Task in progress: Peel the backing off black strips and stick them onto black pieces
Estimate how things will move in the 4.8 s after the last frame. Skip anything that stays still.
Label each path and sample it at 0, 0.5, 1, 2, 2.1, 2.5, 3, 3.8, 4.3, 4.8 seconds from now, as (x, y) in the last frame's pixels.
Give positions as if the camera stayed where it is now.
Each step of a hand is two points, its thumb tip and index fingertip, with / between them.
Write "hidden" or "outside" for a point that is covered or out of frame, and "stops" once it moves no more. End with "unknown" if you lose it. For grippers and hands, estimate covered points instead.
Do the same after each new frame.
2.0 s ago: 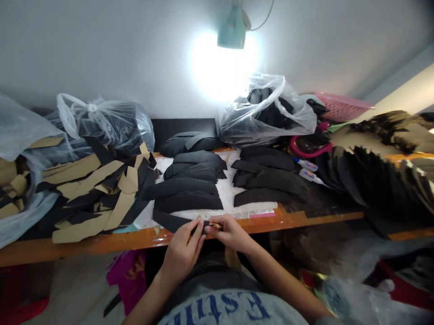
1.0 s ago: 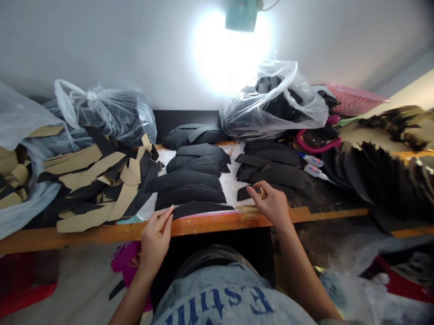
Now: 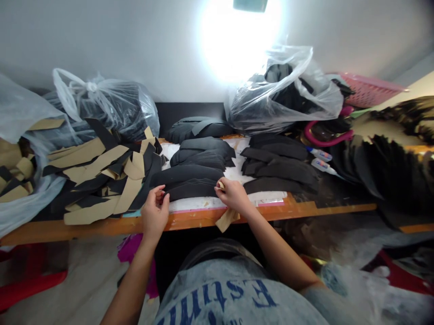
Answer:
tan backing paper bunch: (226, 218) (223, 218) (222, 218) (300, 220) (318, 221) (292, 229) (242, 245) (233, 244) (260, 244) (238, 231)
black adhesive strip: (192, 188) (192, 188) (191, 189) (258, 192) (274, 191) (289, 191) stops
curved black piece: (192, 183) (192, 183) (192, 183) (258, 188) (275, 187) (289, 188) stops
black adhesive strip: (131, 186) (131, 186) (131, 186) (132, 184) (133, 184) (190, 189) (203, 219) (206, 224) (169, 250) (206, 198)
left hand: (168, 194)/(163, 186) (168, 195)/(164, 188) (167, 195)/(164, 188) (141, 195)/(134, 190) (133, 195)/(130, 188) (149, 208)/(152, 196) (189, 220)/(201, 205) (188, 223)/(190, 223) (169, 205)/(171, 200) (195, 212)/(186, 194)
right hand: (217, 188)/(217, 189) (217, 187)/(216, 185) (217, 187)/(217, 185) (278, 185)/(283, 184) (296, 182)/(304, 181) (232, 199)/(228, 190) (218, 234)/(221, 233) (226, 201)/(223, 210) (233, 205)/(234, 198) (228, 192)/(230, 196)

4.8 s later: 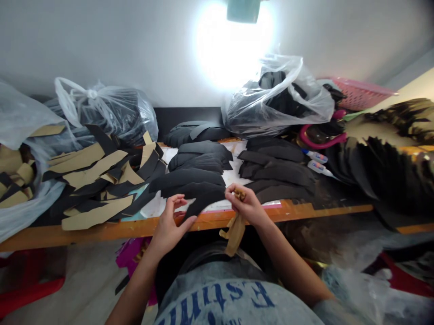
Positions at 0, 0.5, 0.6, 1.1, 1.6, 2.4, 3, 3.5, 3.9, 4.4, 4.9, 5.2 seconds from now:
tan backing paper bunch: (235, 234) (224, 223) (221, 221) (220, 220) (220, 219) (233, 223) (305, 226) (272, 235) (232, 247) (231, 252) (227, 247) (246, 235)
black adhesive strip: (202, 200) (199, 192) (198, 192) (201, 190) (201, 190) (201, 193) (294, 193) (284, 192) stops
curved black piece: (193, 190) (193, 190) (193, 190) (193, 190) (193, 190) (202, 190) (292, 190) (283, 189) stops
black adhesive strip: (97, 216) (97, 216) (97, 216) (97, 216) (97, 216) (97, 216) (100, 211) (132, 218) (192, 229) (203, 240) (187, 221) (171, 214)
left hand: (193, 215)/(184, 197) (175, 196)/(172, 195) (175, 194)/(172, 193) (178, 189)/(177, 189) (180, 190)/(178, 189) (169, 198)/(165, 200) (125, 210)/(122, 200) (145, 217)/(152, 205) (191, 226)/(204, 218) (198, 229)/(210, 224) (173, 222)/(173, 222) (132, 212)/(124, 212)
right hand: (224, 195)/(227, 198) (224, 193)/(229, 197) (224, 192)/(228, 198) (224, 192)/(228, 199) (224, 193)/(227, 198) (233, 193)/(234, 192) (259, 190)/(263, 176) (231, 201)/(234, 191) (206, 229)/(214, 231) (208, 234)/(212, 231) (225, 201)/(223, 205) (247, 186)/(251, 195)

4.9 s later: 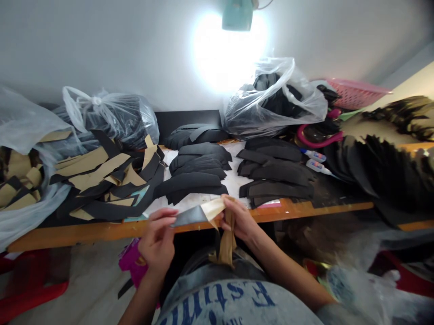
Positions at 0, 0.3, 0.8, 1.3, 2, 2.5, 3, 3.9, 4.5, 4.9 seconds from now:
tan backing paper bunch: (226, 244) (245, 233) (217, 235) (230, 225) (251, 241) (247, 233) (243, 228) (243, 229) (239, 227) (238, 227)
black adhesive strip: (186, 217) (171, 210) (154, 249) (200, 224) (227, 209) (208, 203) (202, 199) stops
curved black piece: (188, 183) (188, 183) (188, 183) (188, 183) (200, 198) (199, 194) stops
left hand: (174, 220)/(173, 220) (135, 210)/(127, 211) (161, 204)/(158, 197) (192, 206)/(186, 184) (184, 217)/(184, 200) (191, 218)/(187, 214) (180, 207)/(173, 199) (181, 206)/(177, 198) (183, 204)/(180, 197) (182, 204)/(182, 198)
right hand: (224, 200)/(223, 203) (245, 184)/(250, 193) (199, 217)/(201, 216) (212, 204)/(214, 206) (249, 197)/(246, 190) (240, 201)/(239, 197) (227, 197)/(231, 199) stops

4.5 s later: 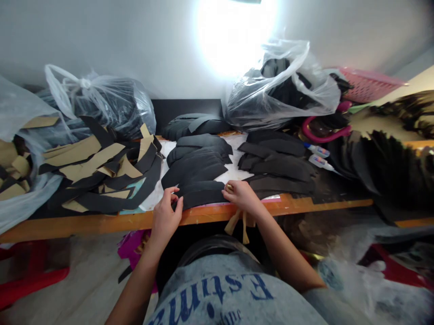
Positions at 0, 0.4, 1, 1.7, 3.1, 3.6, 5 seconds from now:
tan backing paper bunch: (238, 222) (238, 222) (238, 223) (240, 225) (238, 242) (237, 247) (270, 229)
black adhesive strip: (201, 196) (202, 196) (202, 196) (200, 197) (273, 180) stops
curved black piece: (199, 188) (199, 188) (199, 188) (198, 190) (273, 176) stops
black adhesive strip: (104, 204) (104, 204) (104, 204) (104, 204) (188, 182) (199, 197) (155, 244)
left hand: (181, 198)/(178, 190) (180, 198)/(180, 191) (181, 198)/(181, 191) (188, 216)/(178, 201) (196, 198)/(190, 192) (208, 225)/(219, 221) (157, 208)/(161, 196)
right hand: (224, 191)/(228, 195) (225, 192)/(230, 195) (224, 191)/(227, 195) (221, 194)/(227, 191) (213, 221)/(215, 225) (220, 229)/(227, 229) (249, 196)/(248, 191)

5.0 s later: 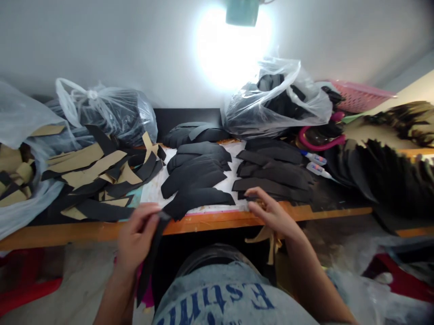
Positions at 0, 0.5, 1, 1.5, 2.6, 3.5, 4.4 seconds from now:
tan backing paper bunch: (267, 237) (241, 229) (232, 226) (231, 227) (234, 228) (276, 221) (228, 255)
black adhesive strip: (152, 253) (203, 210) (196, 199) (196, 198) (194, 201) (273, 194) (273, 185)
curved black piece: (198, 199) (198, 199) (198, 199) (198, 199) (194, 196) (270, 191) (273, 181)
black adhesive strip: (105, 211) (105, 211) (105, 211) (105, 211) (105, 211) (95, 208) (195, 224)
left hand: (156, 215)/(160, 204) (186, 222)/(176, 202) (174, 208)/(174, 205) (172, 207)/(173, 204) (167, 213)/(168, 208) (120, 217)/(122, 214) (195, 232)/(205, 228)
right hand: (246, 203)/(246, 199) (227, 198)/(231, 204) (219, 194)/(226, 195) (218, 196)/(224, 198) (219, 196)/(220, 197) (259, 185)/(260, 178) (205, 227)/(208, 225)

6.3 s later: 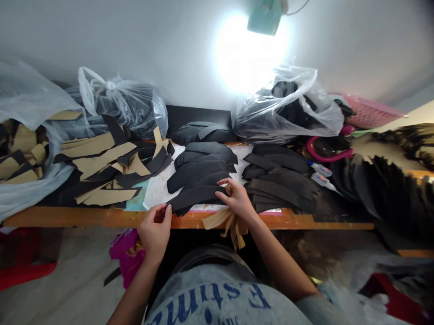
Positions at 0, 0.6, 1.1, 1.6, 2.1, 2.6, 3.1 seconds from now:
tan backing paper bunch: (231, 224) (227, 224) (226, 224) (230, 223) (237, 226) (233, 229) (234, 233)
black adhesive strip: (195, 196) (195, 197) (194, 196) (196, 196) (197, 199) (193, 201) (192, 205)
curved black piece: (197, 190) (197, 190) (197, 190) (197, 190) (199, 194) (193, 196) (192, 199)
left hand: (169, 206)/(166, 206) (169, 207)/(166, 207) (168, 207)/(166, 208) (170, 204)/(151, 198) (176, 205)/(168, 198) (170, 209)/(162, 204) (207, 215)/(211, 198)
right hand: (217, 192)/(218, 187) (216, 195)/(215, 188) (215, 195)/(214, 187) (219, 198)/(219, 191) (224, 192)/(221, 189) (220, 201)/(218, 193) (220, 201)/(221, 205)

